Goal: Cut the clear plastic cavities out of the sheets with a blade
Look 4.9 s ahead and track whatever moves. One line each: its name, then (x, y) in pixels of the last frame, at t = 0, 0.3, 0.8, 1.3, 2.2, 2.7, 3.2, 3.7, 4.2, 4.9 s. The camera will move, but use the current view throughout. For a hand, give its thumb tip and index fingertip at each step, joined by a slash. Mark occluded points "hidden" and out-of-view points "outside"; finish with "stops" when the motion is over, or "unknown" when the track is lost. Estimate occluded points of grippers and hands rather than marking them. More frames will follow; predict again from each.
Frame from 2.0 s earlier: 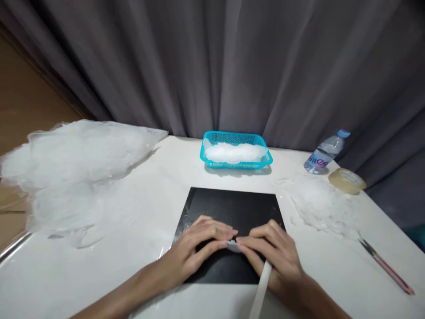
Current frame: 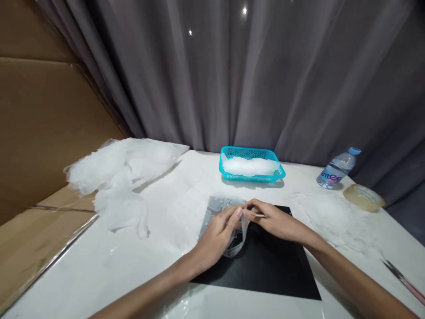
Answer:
white craft blade: (258, 215) (261, 205) (248, 240) (257, 227) (255, 232) (250, 236) (274, 206) (266, 200) (248, 276) (265, 230)
clear molded plastic sheet: (226, 226) (225, 224) (230, 225) (234, 220) (230, 224) (233, 231) (241, 230) (238, 239) (233, 240) (262, 250)
left hand: (242, 210)/(252, 209) (220, 202)/(223, 192) (233, 224)/(225, 196) (232, 237)/(233, 216) (248, 250)/(251, 250) (254, 265)/(253, 262) (222, 214)/(213, 208) unknown
right hand: (242, 212)/(242, 214) (248, 201)/(248, 199) (235, 233)/(234, 206) (253, 204)/(247, 197) (249, 225)/(247, 199) (260, 232)/(247, 208) (284, 205)/(273, 197) (269, 205)/(267, 200) (268, 259)/(257, 261) (266, 241)/(276, 233)

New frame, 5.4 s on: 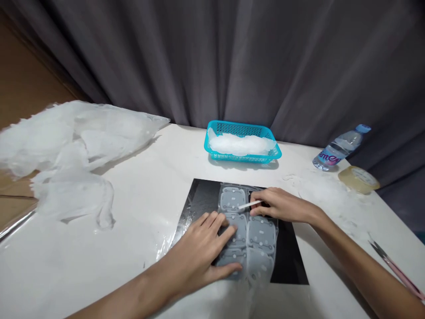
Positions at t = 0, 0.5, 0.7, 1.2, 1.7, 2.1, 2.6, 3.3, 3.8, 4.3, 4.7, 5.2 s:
white craft blade: (250, 205) (277, 207) (267, 214) (260, 221) (259, 226) (264, 236) (266, 248) (284, 201) (248, 230) (244, 233) (247, 232) (251, 215)
clear molded plastic sheet: (247, 239) (241, 241) (241, 241) (241, 241) (241, 241) (241, 241) (241, 241) (241, 241) (237, 247) (239, 251) (238, 250) (246, 249)
clear plastic cavity piece: (233, 198) (227, 201) (227, 201) (227, 201) (227, 201) (227, 201) (227, 201) (220, 200) (215, 204) (215, 205) (214, 209) (212, 213)
left hand: (240, 267)/(235, 232) (229, 227)/(230, 200) (226, 226)/(228, 199) (228, 225)/(229, 199) (229, 226)/(229, 199) (228, 227)/(228, 199) (230, 225)/(227, 193) (229, 203)/(228, 203) (223, 198)/(217, 200) (227, 207)/(212, 201) (229, 210)/(210, 208) (223, 220)/(220, 206)
right hand: (251, 212)/(258, 213) (257, 194)/(244, 208) (239, 210)/(239, 216) (236, 221)/(231, 221) (236, 223)/(230, 223) (238, 222)/(232, 223) (235, 223)/(223, 214) (246, 195)/(234, 188) (240, 204)/(233, 196) (232, 215)/(231, 213) (234, 215)/(233, 218) (247, 200)/(244, 199)

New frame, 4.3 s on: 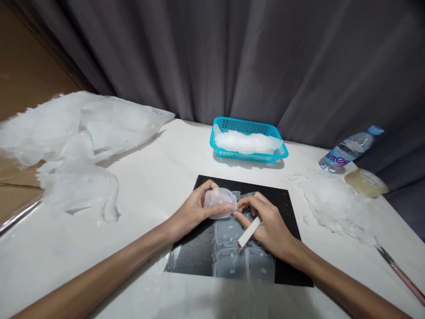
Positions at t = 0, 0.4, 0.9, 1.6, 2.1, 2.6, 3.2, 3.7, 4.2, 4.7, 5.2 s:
white craft blade: (250, 231) (252, 230) (256, 213) (250, 228) (264, 212) (257, 244) (260, 235) (260, 242) (260, 242) (262, 258) (264, 256)
clear plastic cavity piece: (220, 202) (220, 206) (218, 210) (218, 218) (217, 207) (229, 209) (225, 206) (225, 217) (226, 226) (229, 225) (238, 223)
left hand: (233, 205)/(217, 198) (235, 208)/(216, 205) (229, 218)/(225, 203) (232, 205)/(226, 211) (226, 194)/(224, 200) (229, 206)/(231, 206) (228, 200)/(219, 202) (229, 223)/(230, 219) (232, 234)/(233, 228) (227, 225)/(235, 223) (227, 225)/(233, 225)
right hand: (237, 213)/(237, 211) (240, 212)/(238, 216) (252, 198)/(249, 197) (239, 211)/(235, 213) (255, 190)/(254, 178) (246, 210)/(242, 212) (243, 213)/(244, 212) (244, 216)/(242, 217) (242, 218)/(239, 219) (244, 220)/(241, 222) (247, 217)/(245, 219)

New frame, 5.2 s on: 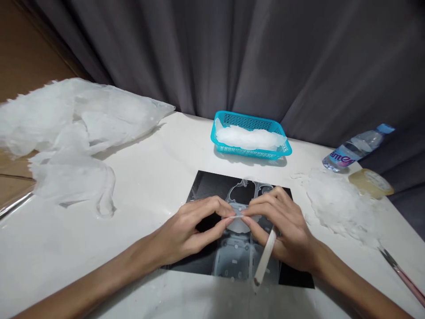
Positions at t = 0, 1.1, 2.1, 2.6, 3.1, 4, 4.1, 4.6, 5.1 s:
white craft blade: (265, 258) (268, 249) (271, 276) (265, 270) (265, 283) (260, 286) (264, 289) (271, 294) (268, 299)
clear plastic cavity piece: (238, 222) (238, 219) (243, 227) (241, 230) (242, 235) (233, 243) (235, 245) (237, 242) (239, 254)
left hand: (226, 223)/(232, 224) (233, 226)/(232, 219) (231, 233)/(238, 227) (232, 238)/(243, 234) (237, 242)/(247, 238) (238, 247)/(241, 250) (238, 248)/(242, 250) (234, 247)/(239, 235) (236, 249)/(246, 250)
right hand: (248, 216)/(246, 218) (253, 221)/(248, 219) (260, 236)/(252, 233) (258, 233)/(249, 228) (256, 241)/(247, 239) (245, 253)/(239, 254) (245, 257)/(240, 257) (254, 252)/(246, 250) (254, 249)/(246, 243)

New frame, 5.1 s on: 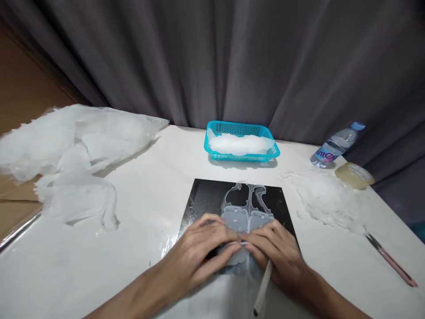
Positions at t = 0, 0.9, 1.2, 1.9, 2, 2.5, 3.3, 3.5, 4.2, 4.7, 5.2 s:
white craft blade: (263, 286) (271, 285) (272, 286) (269, 285) (273, 287) (274, 272) (273, 279) (274, 277) (269, 280) (273, 275) (273, 270)
clear plastic cavity piece: (236, 251) (241, 242) (242, 241) (244, 240) (245, 243) (246, 238) (247, 239) (245, 237) (235, 235) (246, 237) (245, 238)
left hand: (233, 246)/(242, 246) (229, 242)/(233, 238) (231, 245)/(234, 242) (235, 241)/(244, 237) (237, 242)/(247, 240) (236, 229)/(234, 232) (240, 240)/(243, 246) (236, 233)/(235, 238) (239, 243)/(238, 237) (236, 241)/(242, 241) (233, 236)/(239, 240)
right hand: (250, 245)/(242, 241) (255, 241)/(248, 240) (257, 243)/(250, 241) (258, 241)/(253, 241) (261, 241)/(254, 240) (254, 243)/(253, 232) (260, 238)/(253, 239) (256, 239)/(253, 239) (252, 241)/(247, 241) (259, 235)/(253, 236) (258, 233)/(255, 230)

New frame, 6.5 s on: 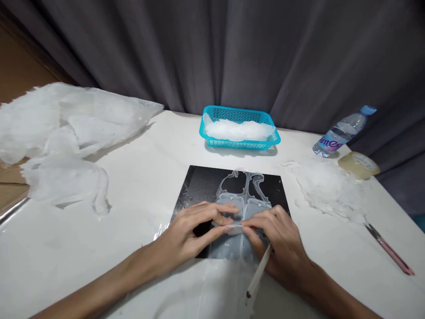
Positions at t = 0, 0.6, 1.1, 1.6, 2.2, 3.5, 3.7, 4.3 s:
white craft blade: (259, 271) (262, 253) (257, 258) (260, 235) (261, 222) (280, 225) (280, 224) (279, 234)
clear molded plastic sheet: (242, 226) (242, 226) (240, 223) (236, 226) (228, 219) (225, 220) stops
clear plastic cavity piece: (233, 229) (222, 212) (225, 124) hidden hidden hidden hidden hidden
left hand: (226, 229)/(231, 230) (219, 196)/(213, 205) (239, 127)/(234, 121) (229, 221)/(238, 192) (216, 209)/(227, 184) (247, 224)/(253, 194) stops
right hand: (248, 227)/(245, 230) (249, 222)/(247, 214) (235, 256)/(235, 229) (255, 221)/(254, 204) (260, 202)/(254, 198) (251, 218)/(247, 219) stops

